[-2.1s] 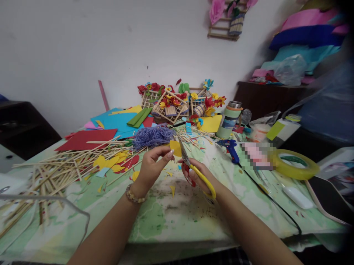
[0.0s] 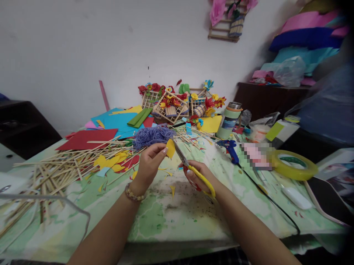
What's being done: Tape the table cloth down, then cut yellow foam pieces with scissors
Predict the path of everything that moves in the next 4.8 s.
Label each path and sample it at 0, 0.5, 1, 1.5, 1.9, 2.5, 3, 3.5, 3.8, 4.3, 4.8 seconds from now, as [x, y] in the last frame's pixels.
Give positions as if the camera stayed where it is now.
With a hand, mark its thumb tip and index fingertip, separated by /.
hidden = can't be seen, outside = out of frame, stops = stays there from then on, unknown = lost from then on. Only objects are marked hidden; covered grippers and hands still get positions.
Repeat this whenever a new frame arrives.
scissors with red and yellow handles: [189, 167] [189, 166] [189, 166] [189, 166] [198, 157] [201, 160] [206, 159] [191, 165] stops
small yellow foam piece: [170, 149] [170, 148] [169, 148] [169, 149] [183, 164] [184, 164] [187, 158] [174, 147] stops
left hand: [169, 148]/[170, 150] [168, 148]/[169, 149] [166, 148]/[167, 149] [167, 148]/[168, 151] [181, 164]/[180, 166] [187, 162]/[185, 156] [189, 159]/[186, 162] [175, 151]/[174, 154] unknown
right hand: [187, 171]/[180, 169] [186, 171]/[181, 170] [184, 170]/[181, 170] [184, 170]/[182, 170] [194, 157]/[188, 153] [189, 165]/[190, 152] [192, 162]/[195, 150] [195, 169]/[179, 164] [194, 170]/[179, 166] stops

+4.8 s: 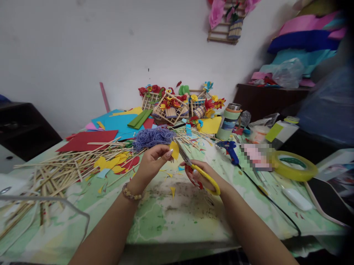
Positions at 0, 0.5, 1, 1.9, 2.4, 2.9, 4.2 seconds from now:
scissors with red and yellow handles: [192, 166] [191, 165] [192, 164] [187, 161] [199, 157] [192, 165] [188, 167]
left hand: [174, 152]/[172, 154] [171, 150]/[170, 151] [174, 150]/[172, 148] [131, 142]/[132, 141] [159, 152]/[151, 139] unknown
right hand: [193, 173]/[181, 166] [190, 170]/[182, 168] [193, 166]/[181, 161] [200, 154]/[188, 155] [195, 154]/[197, 150] [193, 167]/[195, 154] [201, 154]/[200, 159]

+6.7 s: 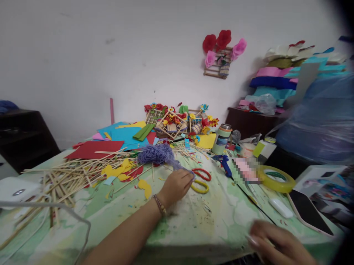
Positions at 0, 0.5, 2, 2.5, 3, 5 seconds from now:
large purple yarn bundle: [156, 155] [152, 156] [177, 130] [175, 134] [156, 130] [157, 135]
right hand: [246, 232]/[259, 250] [161, 169]/[170, 147] [178, 134]/[177, 136] [173, 141]/[172, 137] [177, 131]/[174, 134] [196, 131]/[192, 132]

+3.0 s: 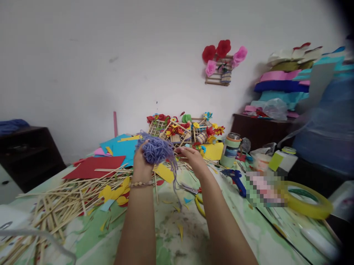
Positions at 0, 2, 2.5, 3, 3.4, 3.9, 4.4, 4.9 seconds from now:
large purple yarn bundle: [157, 150] [156, 162] stops
small purple yarn tangle: hidden [191, 188] [185, 193] [185, 195] [188, 199] stops
left hand: [150, 139]/[150, 141] [169, 144]/[166, 140] [188, 165]/[187, 170] [194, 167]/[196, 166] [191, 153]/[194, 144] [206, 162]/[199, 171] [202, 169]/[191, 180] [212, 173]/[200, 181]
right hand: [180, 147]/[177, 150] [202, 146]/[197, 147] [255, 139]/[242, 139] [271, 145]/[254, 143] [201, 159]/[197, 158] [203, 168]/[208, 167] [197, 177]/[202, 174] [207, 179]/[206, 174]

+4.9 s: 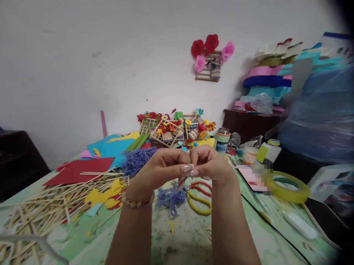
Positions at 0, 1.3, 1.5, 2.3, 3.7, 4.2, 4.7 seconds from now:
small purple yarn tangle: [171, 197] [171, 197] [170, 193] [168, 185] [202, 175] [193, 171] [180, 172]
left hand: [194, 168]/[183, 177] [162, 134]/[158, 139] [151, 133]/[146, 134] [155, 137]/[154, 139] [180, 161]/[181, 146] [166, 158]/[160, 164] [130, 139]/[132, 142]
right hand: [191, 175]/[192, 170] [168, 163]/[164, 157] unknown

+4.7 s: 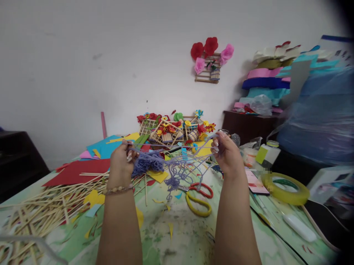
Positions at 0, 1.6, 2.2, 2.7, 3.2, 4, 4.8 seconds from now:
small purple yarn tangle: [178, 173] [152, 180] [151, 184] [153, 184] [154, 185] [166, 171] [178, 166]
left hand: [129, 141]/[131, 143] [133, 143]/[135, 140] [138, 142]/[139, 140] [137, 139]/[139, 139] [142, 140]/[144, 139] [135, 144]/[135, 143] [174, 151]/[177, 149]
right hand: [220, 134]/[218, 135] [159, 172]/[156, 173] [225, 148]/[221, 144] unknown

